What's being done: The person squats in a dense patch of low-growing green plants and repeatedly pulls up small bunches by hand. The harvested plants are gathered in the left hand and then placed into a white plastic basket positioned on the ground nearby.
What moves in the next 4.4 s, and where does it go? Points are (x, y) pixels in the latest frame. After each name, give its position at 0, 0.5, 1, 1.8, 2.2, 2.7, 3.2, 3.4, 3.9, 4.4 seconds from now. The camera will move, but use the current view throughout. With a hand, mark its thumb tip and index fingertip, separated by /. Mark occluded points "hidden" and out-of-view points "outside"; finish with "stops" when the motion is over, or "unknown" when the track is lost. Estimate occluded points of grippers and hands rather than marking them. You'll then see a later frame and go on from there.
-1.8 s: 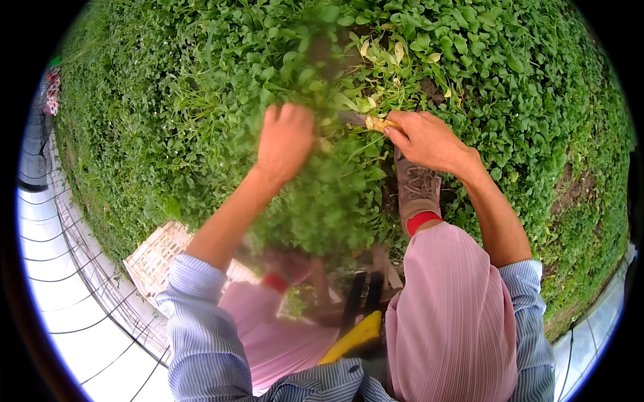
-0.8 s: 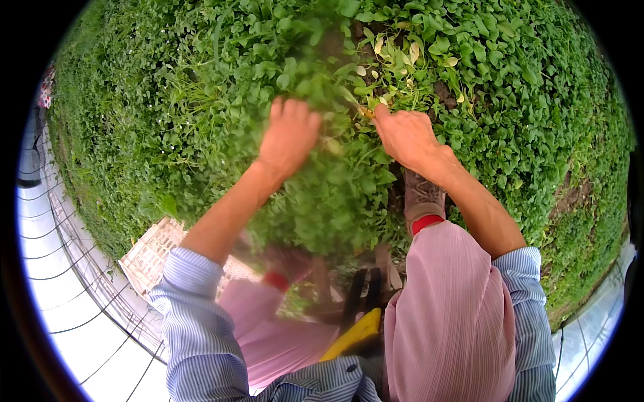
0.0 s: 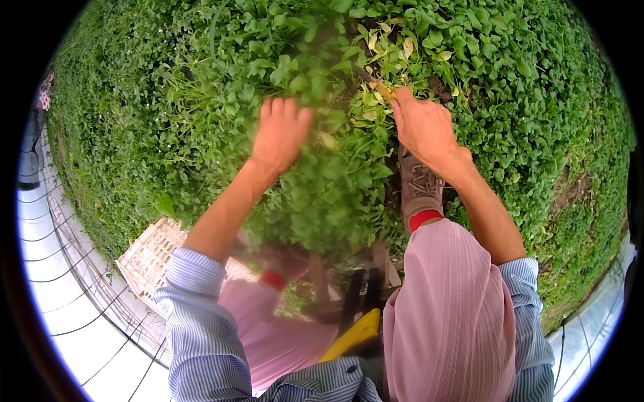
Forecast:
small knife with yellow handle: (377, 85) (346, 94) (336, 93) (342, 112) (346, 129) (330, 104) (335, 127) (337, 130) (346, 125) (325, 115)
bunch of leafy greens: (305, 92) (303, 87) (304, 88) (303, 98) (301, 107) (300, 105) (296, 112) (293, 115) (305, 116) (293, 128)
left hand: (292, 125)/(297, 116) (300, 121)/(297, 103) (294, 123)/(298, 111) (293, 126)/(293, 120) (291, 127)/(289, 121) (289, 130)/(289, 121) (291, 137)/(288, 121) (302, 145)/(286, 126) (291, 139)/(294, 127) (277, 144)/(282, 134)
right hand: (402, 111)/(406, 106) (358, 103)/(369, 104) (352, 99)/(356, 101) (352, 121)/(358, 127) (354, 135)/(362, 141) (348, 116)/(348, 118) (359, 143)/(356, 144) (365, 144)/(361, 144) (366, 135)/(354, 130) (343, 125)/(344, 129)

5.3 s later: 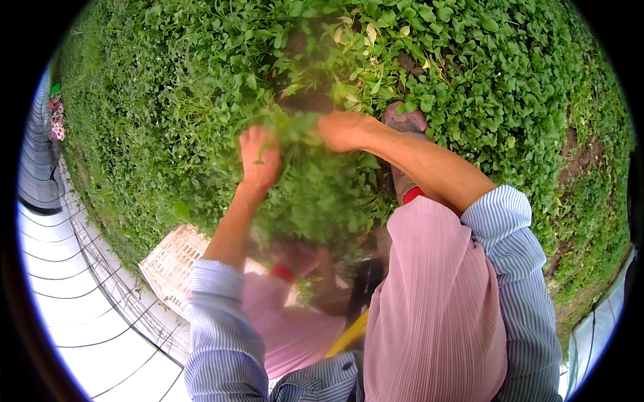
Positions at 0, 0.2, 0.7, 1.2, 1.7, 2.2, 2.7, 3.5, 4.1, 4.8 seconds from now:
small knife with yellow handle: hidden hidden hidden (345, 116) (345, 115) (345, 114) (363, 97) (370, 91) (380, 84) (380, 84)
bunch of leafy greens: (286, 125) (284, 126) (287, 123) (287, 120) (289, 114) (280, 112) (278, 110) (272, 76) (296, 55) (330, 46)
left hand: (269, 148)/(272, 138) (270, 151)/(273, 139) (271, 148)/(275, 134) (264, 144)/(270, 126) (269, 133)/(272, 114) (271, 134)/(275, 127) (274, 141)/(250, 112) (276, 103)/(259, 85) (312, 82)/(281, 56) (331, 118)/(313, 54)
right hand: (336, 138)/(332, 137) (330, 135)/(329, 136) (343, 138)/(343, 140) (354, 124)/(364, 128) (357, 123)/(366, 127) (353, 121)/(364, 126) (372, 108)/(377, 99) (319, 130)/(333, 66) (322, 85)/(325, 44) (345, 98)/(330, 62)

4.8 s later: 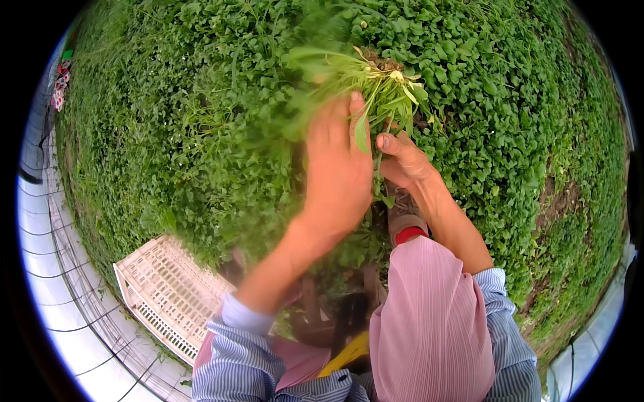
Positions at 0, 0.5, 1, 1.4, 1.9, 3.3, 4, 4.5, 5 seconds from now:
bunch of leafy greens: (364, 92) (396, 116) (384, 113) (374, 122) (354, 122) (320, 119) (310, 124) (146, 129) (313, 118)
left hand: (353, 155)/(355, 97) (373, 174)/(284, 88) (399, 181)/(341, 107) (390, 178)/(367, 132) (329, 151)/(327, 130) (324, 159)/(344, 140) (345, 166)/(330, 146) (250, 128)/(249, 116) (260, 153)/(255, 143)
right hand: (370, 140)/(356, 106) (396, 139)/(388, 122) (379, 137)/(370, 115) (366, 157)/(364, 135) (380, 155)/(378, 150) (337, 198)/(335, 182) (349, 151)/(341, 141) (357, 146)/(360, 120) (335, 186)/(329, 147)

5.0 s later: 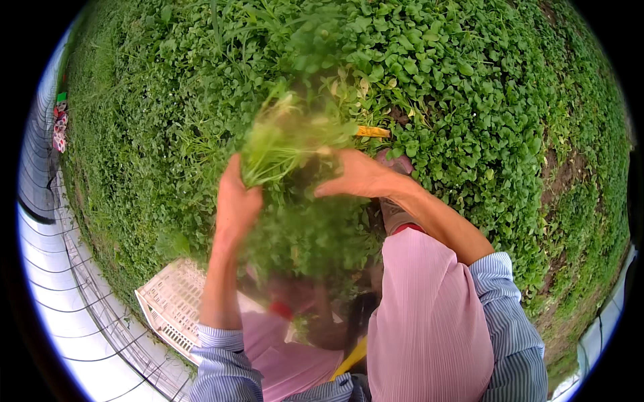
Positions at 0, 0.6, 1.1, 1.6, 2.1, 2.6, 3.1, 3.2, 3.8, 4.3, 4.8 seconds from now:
bunch of leafy greens: (284, 136) (228, 165) (307, 174) (314, 189) (282, 173) (239, 170) (259, 140) (186, 126) (248, 155) (246, 176) (262, 193)
left hand: (241, 178)/(236, 169) (264, 194)/(262, 183) (275, 206)/(278, 193) (285, 208)/(286, 198) (253, 215)/(243, 183) (191, 151)/(212, 149) (230, 130)/(241, 133) (227, 133)/(236, 135) (237, 165)/(244, 166) (250, 204)/(250, 195) (261, 222)/(255, 208)
right hand: (316, 196)/(308, 159) (310, 190)/(307, 152) (323, 161)/(320, 167) (326, 130)/(322, 129) (344, 53)/(334, 53) (335, 81)/(347, 76) (328, 115)/(331, 112) (325, 116)/(327, 115) (293, 135)/(293, 130) (308, 118)/(308, 117) (283, 176)/(288, 180)

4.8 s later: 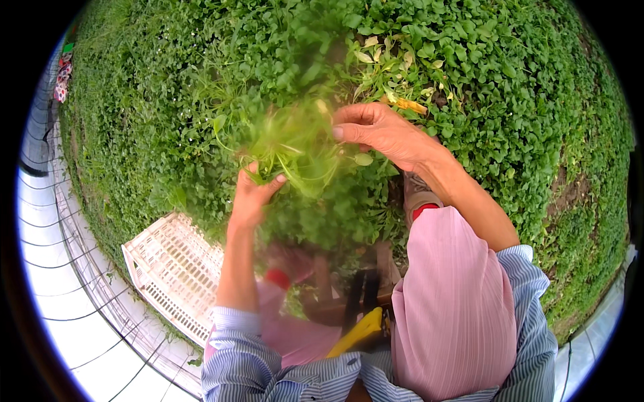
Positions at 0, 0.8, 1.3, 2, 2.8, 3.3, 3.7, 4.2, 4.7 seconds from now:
bunch of leafy greens: (292, 146) (295, 176) (299, 196) (292, 191) (264, 159) (237, 156) (257, 149) (276, 143) (282, 145)
left hand: (285, 177)/(280, 161) (282, 192)/(284, 177) (279, 207)/(262, 182) (277, 202)/(268, 182) (264, 183)/(255, 162) (235, 178)/(254, 163) (249, 175)/(265, 163) (268, 173)/(290, 157) (275, 172)/(295, 161)
right hand: (332, 128)/(331, 135) (359, 110)/(361, 113) (359, 97)/(351, 95) (379, 90)/(379, 78) (348, 160)/(361, 151) (349, 143)/(361, 133) (345, 144)/(359, 145) (328, 144)/(332, 122) (347, 132)/(350, 123)

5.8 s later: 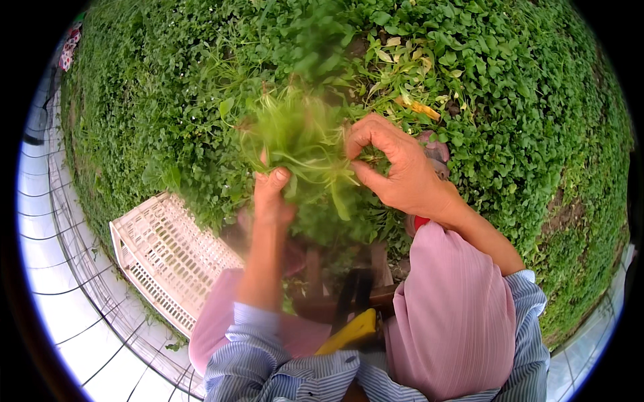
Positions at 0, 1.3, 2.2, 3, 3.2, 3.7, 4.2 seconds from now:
bunch of leafy greens: (296, 139) (311, 156) (318, 158) (317, 160) (319, 157) (325, 151) (327, 152)
left hand: (285, 171)/(282, 140) (301, 174)/(294, 146) (306, 172)/(302, 150) (306, 173)/(302, 151) (307, 171)/(305, 153) (315, 170)/(312, 160) (312, 174)/(312, 157)
right hand: (354, 166)/(353, 152) (350, 128)/(357, 127) (356, 125)/(356, 130) (376, 109)/(370, 108) (388, 99)/(389, 83) (362, 126)/(364, 118) (359, 142)/(357, 138)

